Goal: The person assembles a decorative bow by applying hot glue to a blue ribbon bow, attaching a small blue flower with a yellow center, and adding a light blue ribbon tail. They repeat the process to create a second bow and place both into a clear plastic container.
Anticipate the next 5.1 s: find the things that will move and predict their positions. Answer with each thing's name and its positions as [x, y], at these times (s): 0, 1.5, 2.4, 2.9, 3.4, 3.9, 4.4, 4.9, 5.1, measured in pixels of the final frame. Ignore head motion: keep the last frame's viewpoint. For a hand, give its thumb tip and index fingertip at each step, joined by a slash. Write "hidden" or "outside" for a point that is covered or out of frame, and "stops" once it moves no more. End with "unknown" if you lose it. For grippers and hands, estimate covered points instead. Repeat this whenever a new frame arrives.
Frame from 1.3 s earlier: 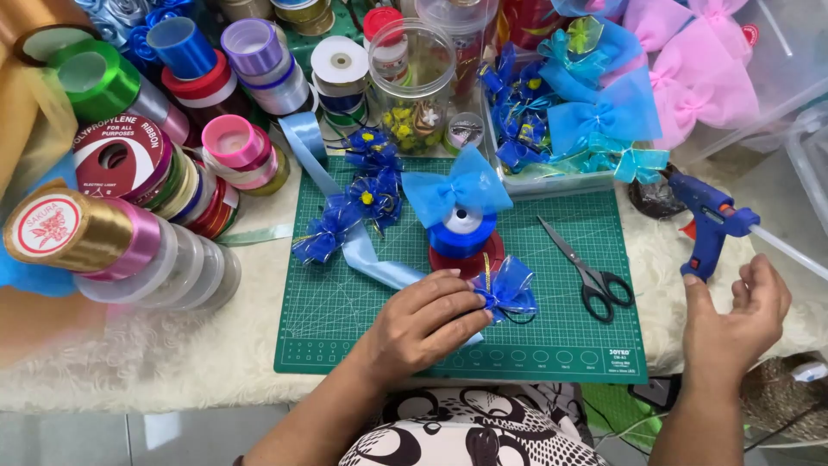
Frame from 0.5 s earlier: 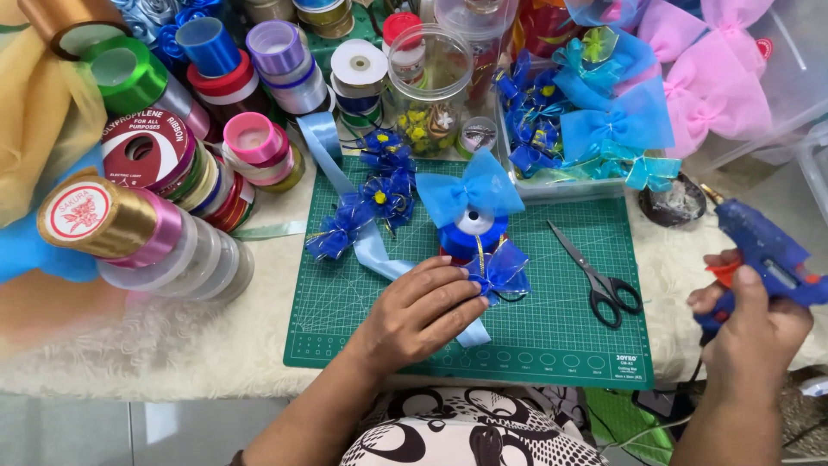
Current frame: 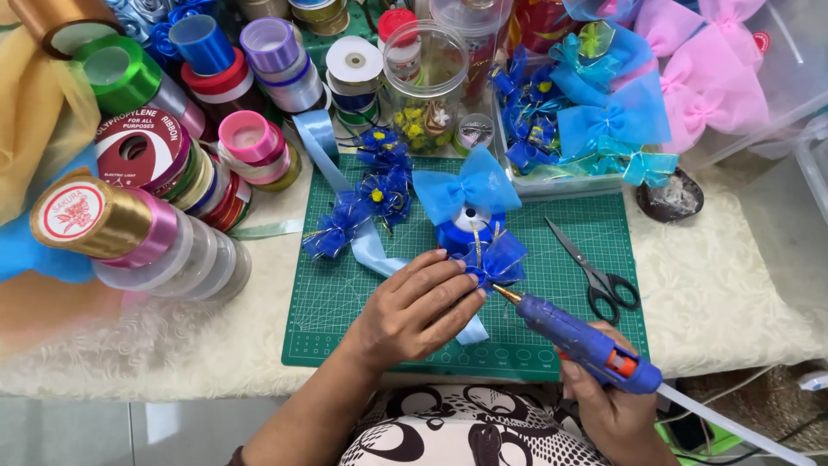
blue hot glue gun: [589, 347] [587, 336] [591, 334] [598, 331] [727, 219] [718, 223] stops
dark blue ribbon flower bow with yellow center: [490, 265] [495, 264] [498, 262] [490, 257] [487, 264] [484, 269] [512, 301] stops
left hand: [476, 298]/[484, 295] [483, 299]/[491, 294] [484, 300]/[492, 293] [478, 290]/[482, 286] [465, 284]/[467, 279] [466, 283]/[460, 265] [493, 315]/[492, 297] [491, 308]/[491, 300] [490, 312]/[494, 309]
right hand: [568, 360]/[570, 343] [563, 355]/[564, 331] [568, 353]/[577, 319] [580, 353]/[584, 333] [708, 229]/[713, 235] [735, 287]/[770, 319] [495, 344]/[539, 272] [518, 316]/[538, 306] [525, 319]/[549, 312]

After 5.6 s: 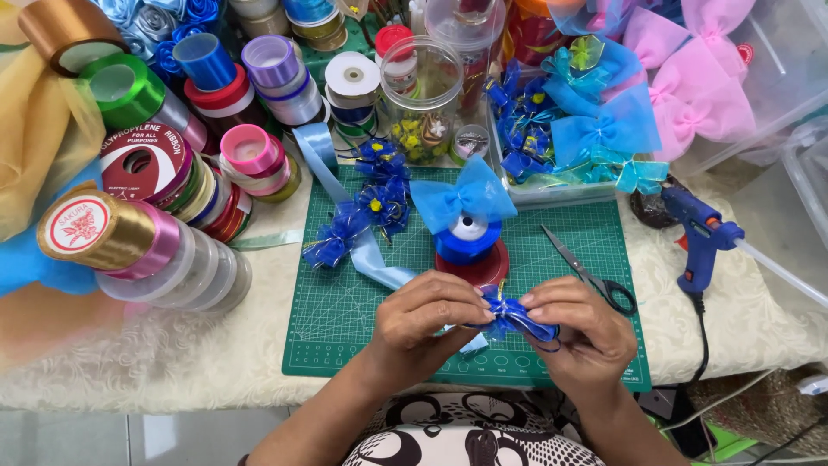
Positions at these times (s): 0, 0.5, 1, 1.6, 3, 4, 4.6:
dark blue ribbon flower bow with yellow center: [507, 315] [500, 314] [501, 328] [508, 334] [482, 262] [484, 272] [479, 273]
light blue tulle bow: [462, 197] [462, 198] [482, 220] [502, 291] [477, 246] [481, 257] [481, 258]
left hand: [489, 324]/[488, 318] [433, 198]/[414, 212] [463, 242]/[442, 236] [481, 310]/[450, 306] [486, 278]/[453, 211] [498, 299]/[475, 231] [487, 289]/[462, 229]
right hand: [520, 328]/[532, 316] [525, 333]/[533, 321] [521, 341]/[530, 323] [528, 341]/[543, 326] [535, 256]/[553, 233] [491, 290]/[493, 276] [490, 298]/[492, 281]

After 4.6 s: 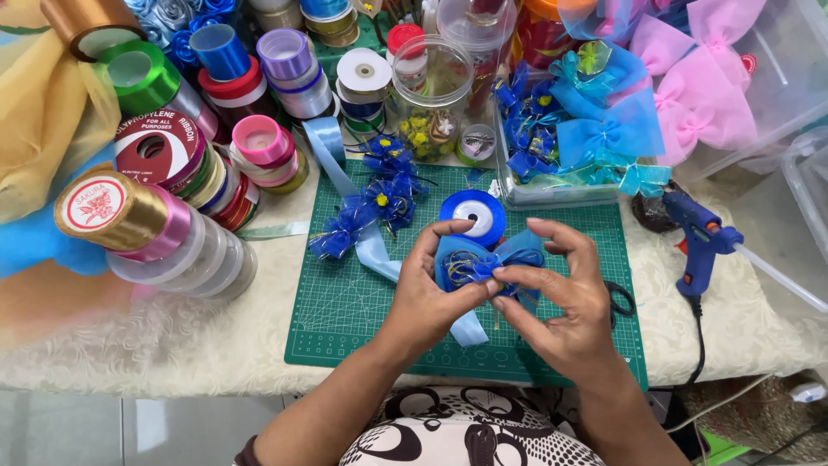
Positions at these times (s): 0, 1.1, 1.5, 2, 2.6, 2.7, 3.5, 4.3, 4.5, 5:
dark blue ribbon flower bow with yellow center: [486, 269] [494, 281] [490, 260] [505, 128] [490, 99] [492, 98] [487, 115] [491, 109] [510, 96] [516, 152]
light blue tulle bow: [489, 254] [503, 275] [498, 255] [511, 113] [501, 90] [503, 89] [490, 93] [491, 83] [505, 77] [507, 103]
left hand: [494, 285]/[470, 226] [500, 288]/[491, 267] [488, 262]/[480, 248] [505, 136]/[488, 93] [490, 104]/[477, 74] [493, 103]/[481, 72] [476, 118]/[467, 68] [473, 115]/[464, 55] [482, 122]/[463, 34] [496, 132]/[474, 50]
right hand: [497, 294]/[499, 277] [495, 293]/[506, 270] [492, 265]/[500, 250] [512, 148]/[524, 108] [489, 108]/[504, 78] [491, 105]/[506, 77] [543, 80]/[556, 45] [491, 132]/[514, 76] [504, 118]/[522, 83] [536, 97]/[537, 101]

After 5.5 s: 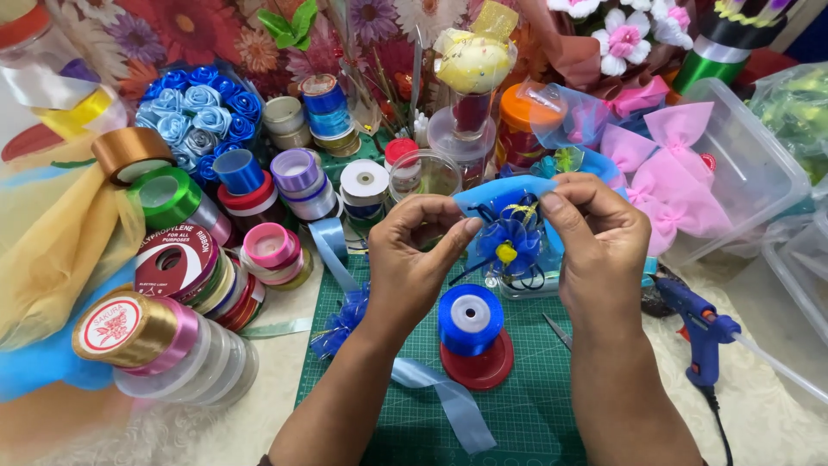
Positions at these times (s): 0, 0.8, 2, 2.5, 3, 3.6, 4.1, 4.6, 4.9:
dark blue ribbon flower bow with yellow center: [507, 241] [500, 241] [443, 235] [422, 231] [435, 210] [457, 235] [463, 250] [458, 267] [461, 276]
light blue tulle bow: [508, 198] [494, 195] [462, 204] [430, 186] [452, 176] [480, 198] [475, 212] [469, 226] [475, 237]
left hand: [478, 222]/[464, 213] [461, 212]/[457, 217] [403, 188]/[409, 188] [389, 188]/[399, 177] [396, 192]/[405, 189] [408, 217]/[416, 215] [420, 215]/[428, 201] [406, 234]/[415, 223] [409, 250]/[415, 234]
right hand: [546, 193]/[548, 207] [531, 194]/[531, 195] [519, 271]/[502, 153] [429, 263]/[486, 195] [446, 231]/[460, 222] [496, 226]/[489, 232] [493, 238]/[492, 242] [503, 276]/[498, 278] [506, 275]/[504, 282]

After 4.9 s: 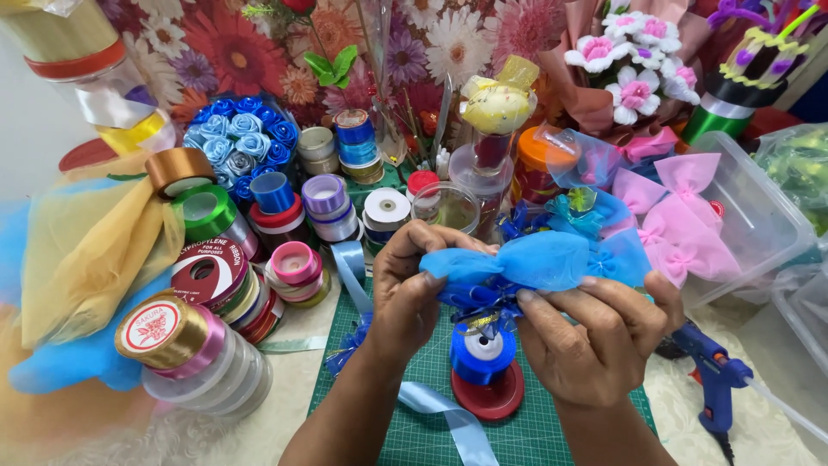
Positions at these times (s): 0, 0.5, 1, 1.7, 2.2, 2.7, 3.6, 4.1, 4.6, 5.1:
dark blue ribbon flower bow with yellow center: [485, 299] [501, 295] [496, 248] [492, 248] [487, 249] [496, 256] [498, 250] [494, 243] stops
light blue tulle bow: [499, 264] [510, 263] [495, 230] [492, 230] [487, 232] [493, 238] [506, 241] [499, 233] stops
left hand: [440, 272]/[444, 258] [511, 352]/[469, 255] [486, 254]/[451, 207] [495, 264]/[452, 202] [491, 263]/[454, 201] [490, 267]/[458, 192] [493, 256]/[456, 201] [489, 247]/[449, 191] [491, 260]/[445, 187] [485, 260]/[441, 185]
right hand: [527, 301]/[524, 307] [528, 302]/[533, 279] [499, 277]/[517, 264] [500, 253]/[504, 258] [496, 258]/[499, 259] [509, 280]/[527, 192] [502, 256]/[516, 235] [498, 252]/[511, 214] stops

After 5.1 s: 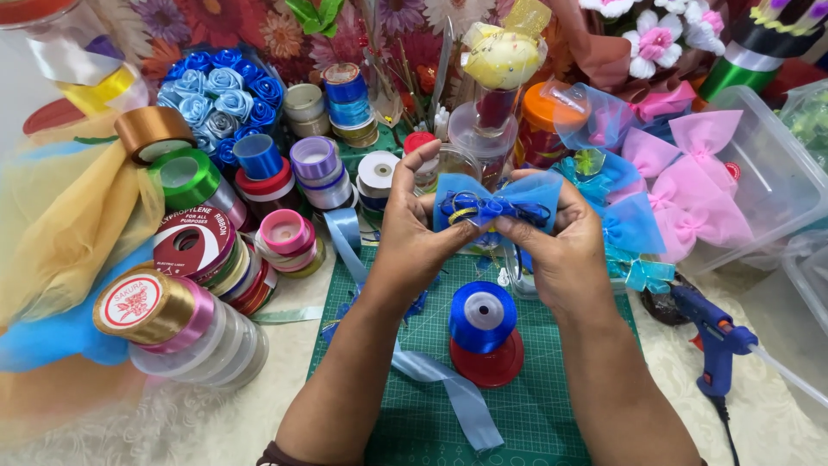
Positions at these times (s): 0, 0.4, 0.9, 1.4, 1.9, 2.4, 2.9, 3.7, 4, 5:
dark blue ribbon flower bow with yellow center: [492, 212] [509, 205] [514, 214] [504, 206] [505, 205] [506, 205] [504, 208] [493, 196] [480, 187] [502, 205]
light blue tulle bow: [498, 201] [513, 195] [522, 204] [510, 196] [510, 195] [513, 194] [510, 198] [497, 182] [484, 177] [504, 191]
left hand: [487, 230]/[439, 147] [508, 222]/[451, 155] [517, 221]/[465, 170] [500, 215]/[447, 153] [507, 219]/[453, 151] [505, 216]/[454, 154] [503, 217]/[453, 150] [487, 210]/[435, 146] [463, 193]/[426, 137] [461, 197]/[464, 163]
right hand: [496, 221]/[518, 172] [515, 213]/[534, 176] [518, 220]/[542, 180] [508, 216]/[533, 173] [512, 214]/[539, 163] [515, 213]/[538, 163] [504, 220]/[528, 176] [513, 212]/[536, 163] [532, 199]/[544, 157] [557, 190]/[569, 155]

